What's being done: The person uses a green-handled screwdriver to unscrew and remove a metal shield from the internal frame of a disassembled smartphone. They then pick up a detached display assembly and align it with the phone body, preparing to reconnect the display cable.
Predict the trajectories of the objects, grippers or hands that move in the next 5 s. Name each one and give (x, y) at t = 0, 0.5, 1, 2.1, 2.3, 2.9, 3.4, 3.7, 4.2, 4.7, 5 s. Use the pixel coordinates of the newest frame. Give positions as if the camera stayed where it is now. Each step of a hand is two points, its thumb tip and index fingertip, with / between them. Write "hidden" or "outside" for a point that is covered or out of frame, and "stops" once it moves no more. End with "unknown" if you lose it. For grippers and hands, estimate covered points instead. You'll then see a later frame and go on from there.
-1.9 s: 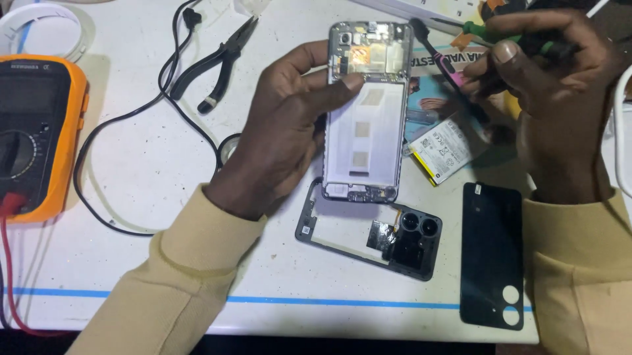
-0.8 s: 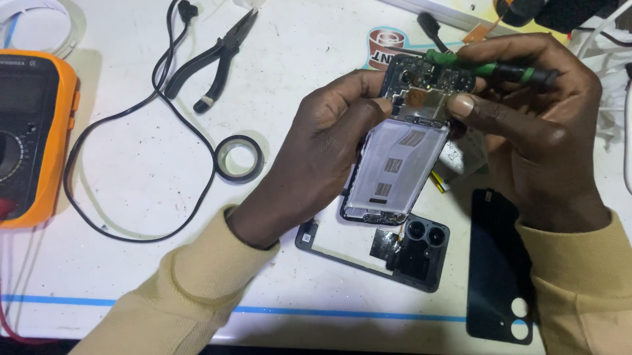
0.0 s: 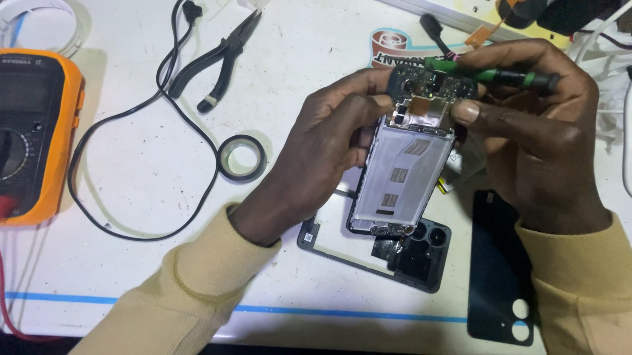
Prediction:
opened smartphone body: (409, 151) (416, 164) (423, 181) (439, 173) (439, 175) (438, 176) (437, 173) (443, 170) (450, 168) (458, 173) (462, 178)
green-handled screwdriver: (468, 72) (459, 75) (445, 84) (474, 70) (472, 70) (471, 70) (476, 69) (484, 68) (498, 64) (504, 64) (506, 64)
phone motherboard with metal shield: (428, 100) (434, 107) (422, 120) (455, 110) (456, 112) (459, 112) (456, 114) (459, 114) (468, 114) (474, 119) (479, 122)
left hand: (384, 101)/(419, 90) (395, 96)/(427, 83) (394, 118)/(382, 134) (407, 117)/(431, 116) (407, 124)/(430, 114) (427, 142)/(437, 119) (427, 144)/(426, 127) (423, 141)/(426, 130) (414, 131)/(427, 122) (411, 134)/(429, 122) (411, 134)/(432, 119)
right hand: (458, 110)/(475, 60) (458, 113)/(465, 68) (451, 116)/(447, 75) (482, 113)/(494, 72) (481, 112)/(489, 70) (484, 114)/(487, 71) (482, 114)/(490, 73) (495, 113)/(504, 68) (507, 115)/(530, 58) (517, 123)/(534, 60) (523, 121)/(538, 59)

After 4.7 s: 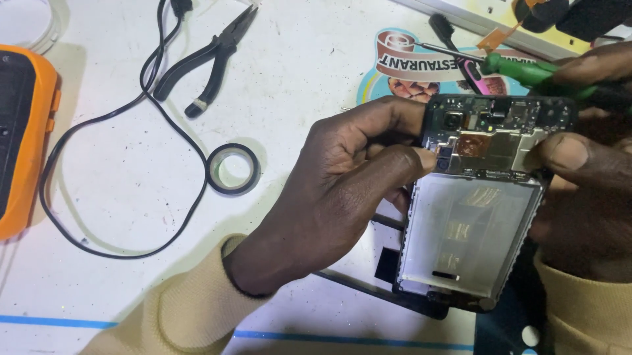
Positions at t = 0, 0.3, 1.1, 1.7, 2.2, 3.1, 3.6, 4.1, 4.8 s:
opened smartphone body: (478, 200) (481, 205) (479, 203) (376, 166) (374, 166) (373, 175) (371, 195) stops
green-handled screwdriver: (533, 76) (534, 75) (530, 74) (548, 71) (523, 124) (508, 119) (497, 126) (502, 120) (502, 123)
phone motherboard with metal shield: (499, 139) (503, 142) (500, 139) (383, 104) (394, 112) (392, 120) (389, 139) stops
left hand: (428, 157)/(447, 143) (427, 157)/(450, 138) (427, 152)/(458, 134) (401, 117)/(399, 93) (406, 126)/(416, 106) (405, 130)/(422, 110) (402, 144)/(414, 137) (403, 148)/(416, 135) (402, 150)/(417, 133)
right hand: (546, 144)/(568, 72) (552, 142)/(571, 71) (561, 151)/(582, 77) (567, 79)/(572, 58) (545, 101)/(539, 109) (508, 102)/(542, 105) (488, 122)/(531, 90) (510, 127)/(523, 93) (489, 136)/(522, 84)

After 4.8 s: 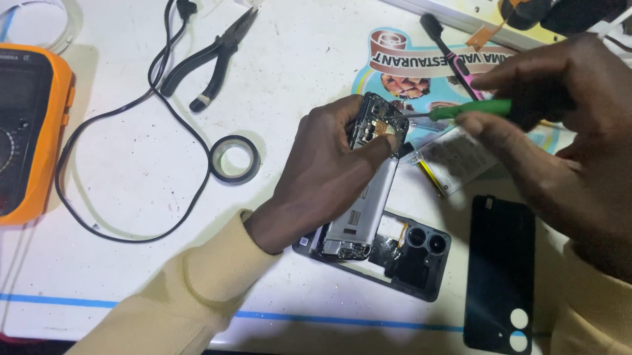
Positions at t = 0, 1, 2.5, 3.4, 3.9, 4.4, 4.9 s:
opened smartphone body: (363, 177) (350, 158) (352, 164) stops
green-handled screwdriver: (479, 109) (483, 102) (466, 101) (464, 103) (463, 99) (466, 100) (463, 104)
phone motherboard with metal shield: (380, 125) (367, 104) (368, 110) stops
left hand: (389, 137)/(404, 121) (387, 132)/(394, 97) (378, 131)/(388, 115) (383, 136)/(400, 115) (378, 134)/(391, 118) (384, 135)/(399, 108) (384, 133)/(399, 108)
right hand: (468, 121)/(496, 73) (491, 113)/(529, 79) (470, 97)/(474, 73) (468, 100)/(488, 76) (474, 104)/(499, 77) (486, 83)/(479, 81) (476, 90)/(477, 82)

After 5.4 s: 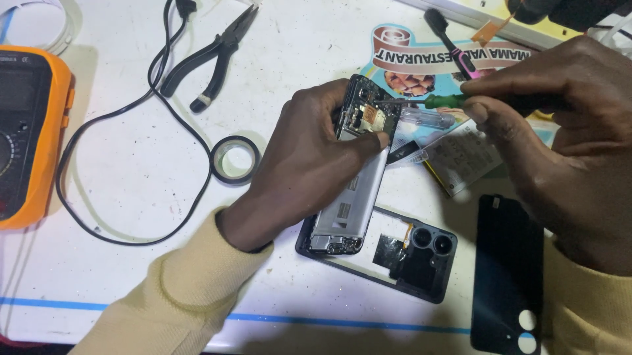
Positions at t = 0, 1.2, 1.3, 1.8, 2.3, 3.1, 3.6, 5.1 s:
opened smartphone body: (355, 167) (349, 164) (342, 161) (351, 174) (366, 168) (370, 172) (376, 173) (383, 172)
green-handled screwdriver: (467, 102) (475, 97) (475, 100) (501, 55) (513, 117) (530, 118) (579, 87) (527, 173)
phone motherboard with metal shield: (371, 111) (366, 111) (360, 108) (384, 118) (385, 112) (399, 122) (407, 123) (407, 117)
left hand: (387, 132)/(404, 103) (380, 133)/(388, 119) (373, 138)/(380, 121) (389, 164)/(416, 113) (392, 155)/(402, 56) (387, 158)/(407, 96) (396, 162)/(423, 85) (394, 150)/(427, 80)
right hand: (469, 101)/(480, 83) (496, 98)/(517, 73) (495, 96)/(518, 71) (454, 102)/(483, 94) (405, 153)/(475, 126) (419, 133)/(494, 116) (441, 119)/(528, 105) (417, 147)/(498, 143)

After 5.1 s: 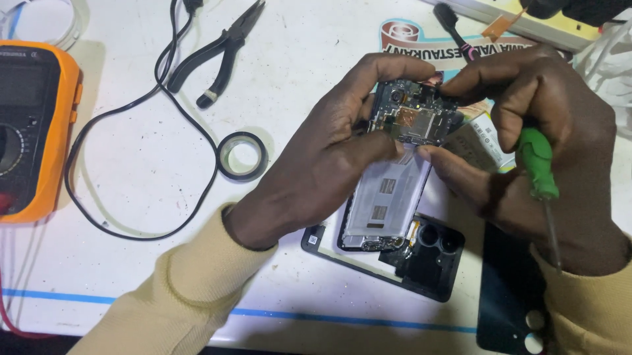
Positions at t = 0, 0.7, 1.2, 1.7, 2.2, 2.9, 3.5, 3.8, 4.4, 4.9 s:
opened smartphone body: (391, 170) (390, 174) (393, 170) (396, 179) (392, 144) (373, 147) (375, 148) (375, 149) (388, 153) (393, 155)
green-handled screwdriver: (539, 173) (533, 207) (512, 214) (516, 202) (551, 63) (506, 103) (503, 90) (491, 96) (519, 125) (530, 100)
phone motherboard with metal shield: (416, 114) (417, 120) (416, 119) (412, 125) (391, 84) (372, 92) (376, 94) (374, 94) (389, 98) (393, 98)
left hand: (402, 147)/(437, 76) (389, 97)/(426, 82) (392, 97)/(427, 80) (384, 116)/(425, 89) (360, 83)/(389, 41) (396, 129)/(379, 53) (396, 129)/(385, 56) (391, 132)/(382, 55) (408, 133)/(394, 59) (415, 134)/(403, 61)
right hand: (425, 145)/(509, 141) (418, 150)/(508, 175) (418, 150)/(495, 173) (410, 150)/(495, 171) (486, 91)/(510, 85) (598, 68)/(526, 79) (561, 49)/(508, 74) (527, 50)/(488, 88) (547, 78)/(506, 113) (605, 80)/(550, 75)

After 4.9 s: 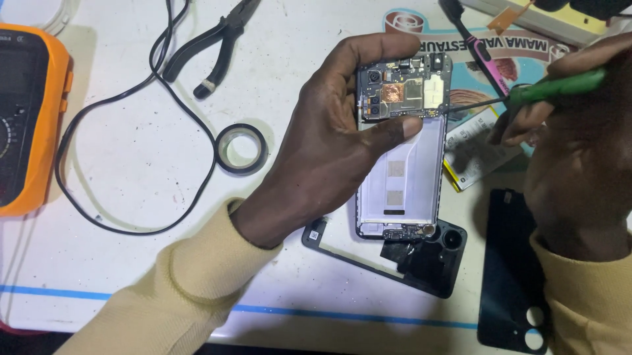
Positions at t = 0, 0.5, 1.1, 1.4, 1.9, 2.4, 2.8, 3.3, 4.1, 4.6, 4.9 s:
opened smartphone body: (402, 147) (396, 147) (419, 173) (425, 162) (435, 160) (430, 158) (431, 158) (415, 152) (398, 157) (352, 109) (332, 100)
green-handled screwdriver: (543, 92) (516, 115) (554, 98) (588, 93) (597, 90) (568, 95) (578, 96) (581, 77) (575, 81) (530, 102) (526, 90)
phone motherboard with metal shield: (404, 88) (398, 89) (432, 121) (453, 111) (463, 106) (455, 103) (463, 105) (443, 97) (423, 108) (366, 36) (340, 24)
left hand: (426, 125)/(414, 48) (414, 126)/(409, 46) (425, 163)/(446, 73) (421, 110)/(443, 94) (431, 136)/(449, 74) (425, 131)/(447, 75) (416, 106)/(451, 72) (409, 98)/(445, 71) (428, 108)/(423, 87) (362, 39)/(355, 23) (353, 28)/(332, 12)
right hand: (624, 70)/(564, 66) (599, 65)/(523, 92) (439, 108)/(528, 119) (468, 94)/(552, 96) (477, 94)/(558, 90) (437, 122)/(531, 104) (442, 121)/(548, 110) (492, 90)/(549, 92) (490, 93)/(547, 108) (600, 35)/(517, 90) (552, 46)/(529, 76)

